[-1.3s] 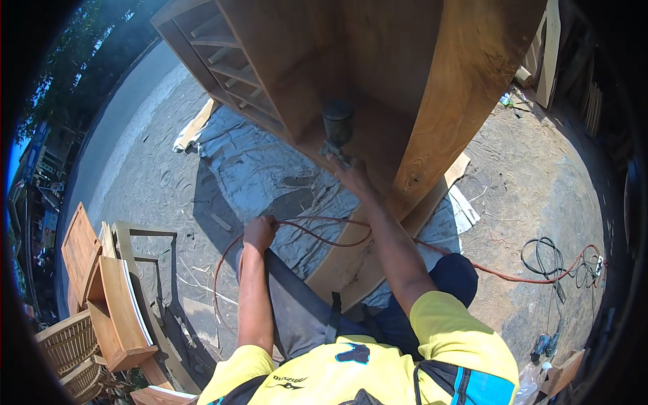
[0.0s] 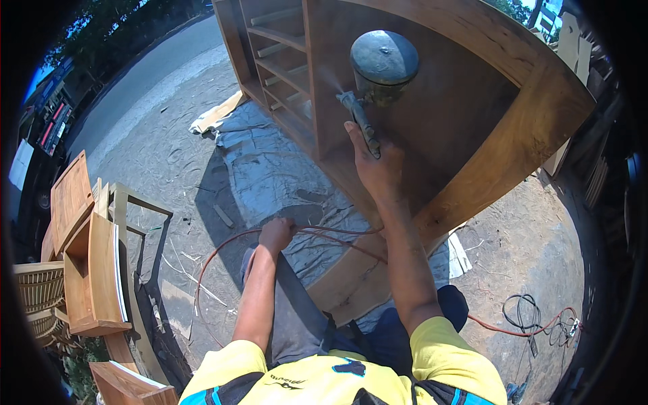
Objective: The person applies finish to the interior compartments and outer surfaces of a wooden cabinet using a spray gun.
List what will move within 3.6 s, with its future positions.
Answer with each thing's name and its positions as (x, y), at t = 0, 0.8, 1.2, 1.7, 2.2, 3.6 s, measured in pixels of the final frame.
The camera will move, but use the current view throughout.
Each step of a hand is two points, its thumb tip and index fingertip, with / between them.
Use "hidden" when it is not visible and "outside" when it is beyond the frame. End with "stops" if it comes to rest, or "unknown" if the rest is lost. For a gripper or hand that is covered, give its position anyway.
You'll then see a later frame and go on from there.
metal spray gun with cup: (376, 89) (385, 67) (376, 114) (409, 46) (397, 76) (367, 143)
right hand: (349, 128)/(363, 137) (355, 105)/(367, 116) (356, 145)/(366, 154) (367, 81)/(380, 92) (366, 111)/(378, 123) (349, 171)/(357, 182)

